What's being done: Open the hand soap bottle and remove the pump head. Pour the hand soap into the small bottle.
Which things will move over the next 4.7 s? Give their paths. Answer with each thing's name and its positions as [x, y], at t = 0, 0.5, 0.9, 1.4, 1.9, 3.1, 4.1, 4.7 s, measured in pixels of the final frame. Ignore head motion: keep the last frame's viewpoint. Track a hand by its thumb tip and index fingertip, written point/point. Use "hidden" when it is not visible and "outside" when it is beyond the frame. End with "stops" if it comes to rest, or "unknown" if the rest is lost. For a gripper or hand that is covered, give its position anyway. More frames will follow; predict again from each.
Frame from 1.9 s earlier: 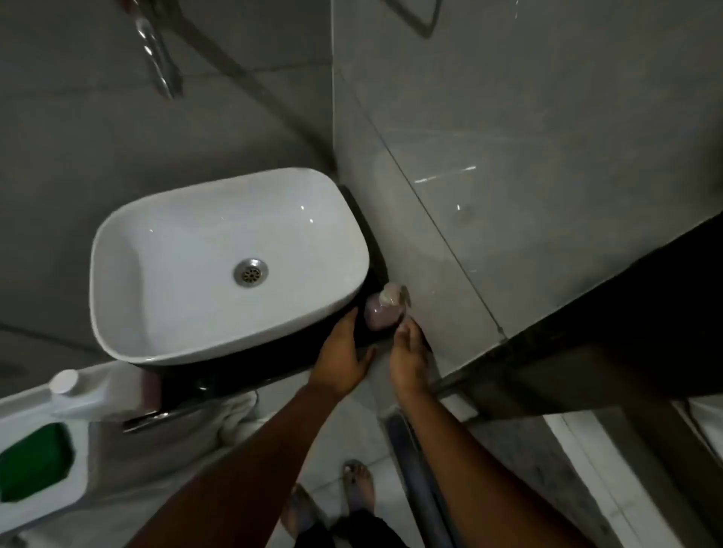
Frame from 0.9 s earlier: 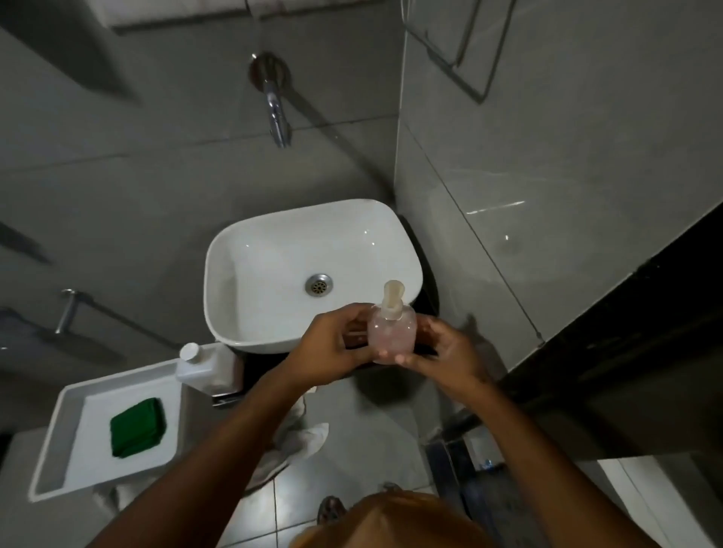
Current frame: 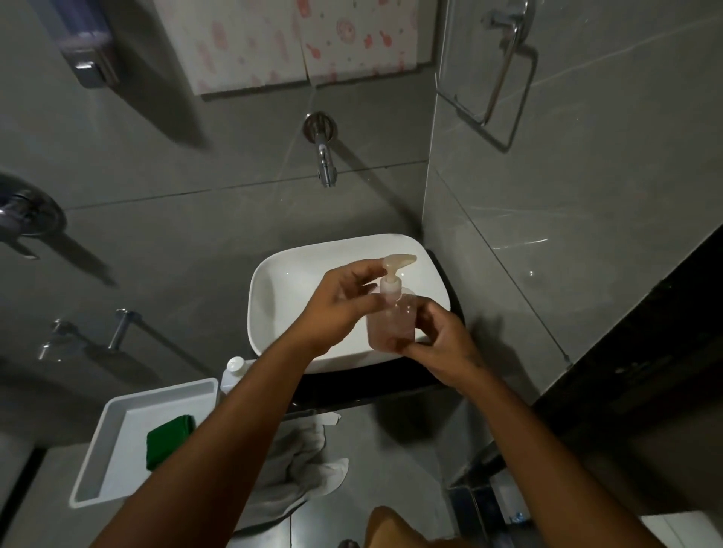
small clear pink soap bottle: [392, 323] [389, 328] [386, 328] [391, 321] [426, 325] [442, 352] [444, 356] [442, 358]
pump head with dip tube: [392, 278] [385, 284] [377, 277] [348, 234] [327, 357] [343, 384] stops
left hand: [396, 295]/[399, 270] [392, 303]/[397, 281] [400, 297]/[392, 271] [357, 245]/[350, 230] [322, 352]/[319, 350] [383, 394]/[370, 384] [435, 373]/[434, 351] [405, 400]/[394, 384]
right hand: [386, 343]/[396, 301] [385, 348]/[392, 305] [382, 349]/[390, 306] [387, 346]/[394, 303] [421, 355]/[430, 315] [447, 379]/[449, 338] [455, 374]/[455, 352] [438, 395]/[451, 385]

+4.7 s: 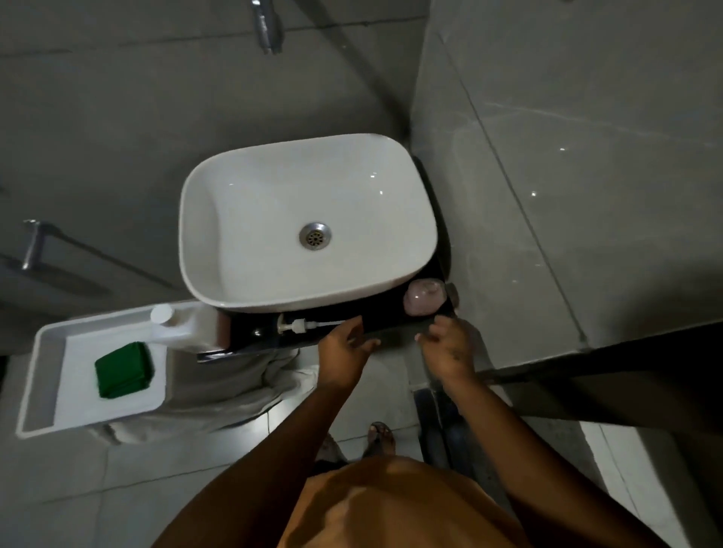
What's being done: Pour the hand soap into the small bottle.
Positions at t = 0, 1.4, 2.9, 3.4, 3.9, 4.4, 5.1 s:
white rectangular soap refill bottle: [192, 327] [115, 273] [155, 263] [169, 307] [118, 329] [83, 349] [196, 319]
small white screw cap: [163, 314] [69, 167] [97, 169] [212, 240] [254, 333] [251, 329] hidden
left hand: [377, 344]/[367, 325] [126, 284]/[93, 225] [151, 277]/[111, 215] [168, 333]/[137, 288] [128, 358]/[86, 316] [92, 382]/[54, 333] [194, 359]/[175, 299]
right hand: [415, 338]/[430, 325] outside/[97, 180] [35, 209]/[121, 184] [204, 272]/[186, 231] [248, 347]/[251, 330] [243, 343]/[254, 319] [400, 306]/[446, 292]

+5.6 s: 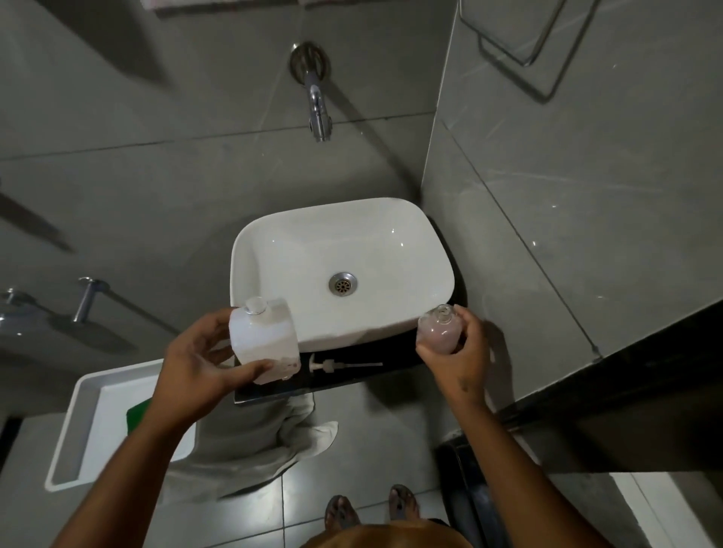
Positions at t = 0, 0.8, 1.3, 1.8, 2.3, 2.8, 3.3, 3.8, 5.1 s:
small clear pink soap bottle: [439, 331] [377, 319] [368, 323] [363, 318] stops
white rectangular soap refill bottle: [264, 339] [271, 290] [267, 296] [261, 288] [258, 286] [257, 288] [260, 284] [261, 283] [253, 278]
left hand: [268, 370]/[248, 313] [263, 324]/[271, 250] [262, 330]/[277, 254] [252, 322]/[275, 247] [247, 319]/[270, 242] [242, 323]/[268, 242] [241, 317]/[275, 242] [243, 314]/[274, 238] [232, 312]/[267, 237]
right hand: [415, 344]/[452, 309] [358, 347]/[384, 283] [349, 348]/[372, 280] [344, 347]/[368, 280] [342, 347]/[364, 280] stops

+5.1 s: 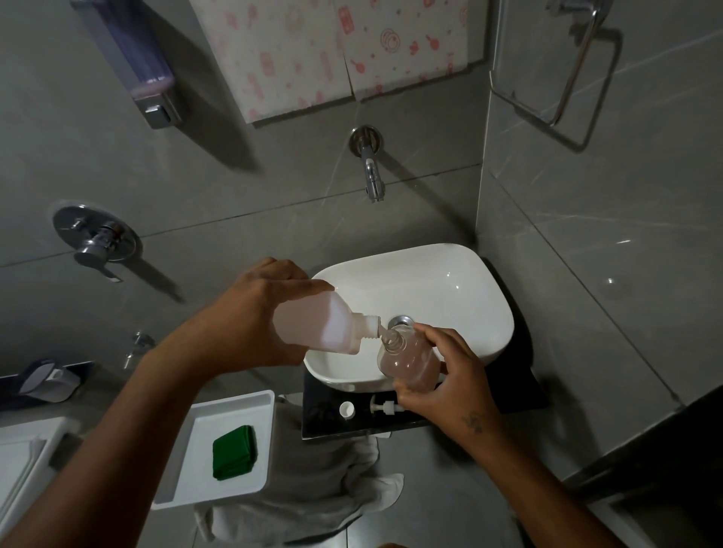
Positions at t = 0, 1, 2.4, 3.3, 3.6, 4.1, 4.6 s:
white rectangular soap refill bottle: [317, 320] [323, 318] [328, 322] [330, 316] [330, 317] [334, 322] [336, 343]
left hand: [301, 349]/[329, 285] [306, 347]/[334, 281] [307, 349]/[338, 285] [308, 346]/[339, 285] [307, 344]/[338, 285] [306, 352]/[337, 290] [335, 376]/[339, 314]
right hand: [396, 386]/[412, 322] [399, 386]/[418, 324] [402, 390]/[421, 330] [401, 387]/[419, 328] [401, 389]/[419, 329] [400, 392]/[417, 330] [412, 390]/[427, 331]

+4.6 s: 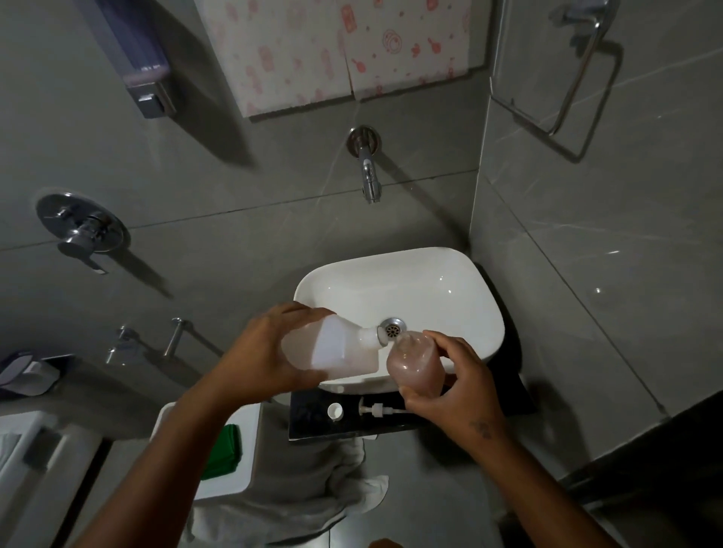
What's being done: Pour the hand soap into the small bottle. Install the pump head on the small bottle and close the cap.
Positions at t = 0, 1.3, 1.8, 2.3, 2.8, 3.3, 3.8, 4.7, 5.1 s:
small clear pink soap bottle: [415, 364] [439, 386] [447, 388] [465, 390] [444, 390] [413, 377] [402, 369] [399, 364] [397, 364]
pump head with dip tube: [378, 410] [378, 410] [378, 410] [387, 409] [359, 383] [368, 299] [398, 331] [391, 319] [394, 320]
white rectangular soap refill bottle: [330, 346] [254, 399] [274, 395] stops
left hand: [326, 378]/[332, 315] [282, 425]/[280, 385] [376, 432]/[362, 447] [389, 403]/[380, 407] [365, 382]/[355, 386] [377, 311]/[360, 292] [394, 350]/[393, 331] [414, 344]/[401, 319] [406, 341]/[397, 318]
right hand: [403, 395]/[421, 335] [425, 418]/[442, 364] [434, 417]/[450, 366] [451, 421]/[470, 364] [429, 418]/[448, 364] [403, 390]/[417, 364] [381, 393]/[409, 340] [382, 386]/[407, 331] [382, 387]/[406, 332]

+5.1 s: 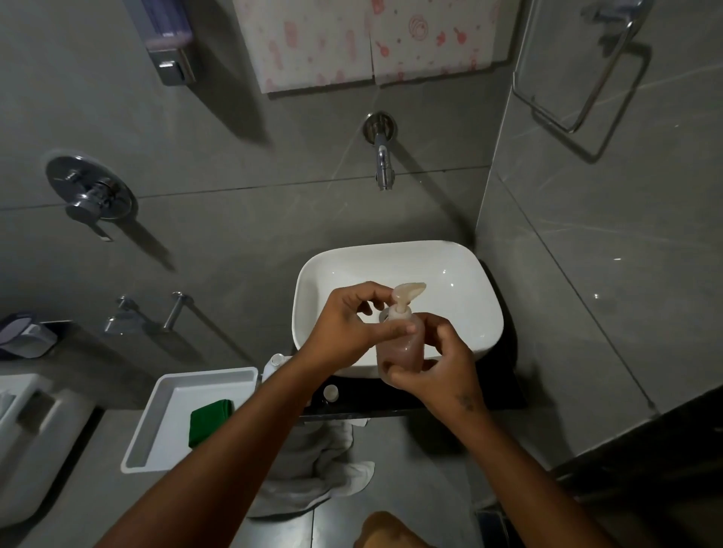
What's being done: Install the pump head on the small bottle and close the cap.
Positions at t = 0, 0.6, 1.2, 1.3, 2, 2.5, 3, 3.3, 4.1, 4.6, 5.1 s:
small clear pink soap bottle: [400, 347] [403, 345] [406, 340] [405, 339] [407, 338] [406, 336] [411, 330] [414, 328] [434, 328] [471, 347] [491, 382]
pump head with dip tube: [402, 302] [397, 303] [405, 294] [403, 294] [408, 297] [401, 293] [411, 289] [418, 282] [438, 295] [476, 314] [499, 363]
left hand: [412, 323]/[404, 300] [413, 323]/[410, 302] [409, 317]/[406, 293] [417, 321]/[407, 296] [413, 320]/[411, 295] [418, 314]/[412, 294] [418, 280]/[417, 266] [433, 283]/[432, 260] [388, 298]/[387, 280] [467, 367]/[460, 331] [480, 391]/[482, 368]
right hand: [384, 367]/[410, 316] [382, 365]/[411, 317] [386, 357]/[415, 312] [384, 356]/[414, 310] [388, 354]/[413, 311] [389, 353]/[413, 310] [391, 348]/[421, 306] [396, 348]/[417, 307] [406, 343]/[446, 307] [505, 335]/[500, 327] [510, 380]/[510, 374]

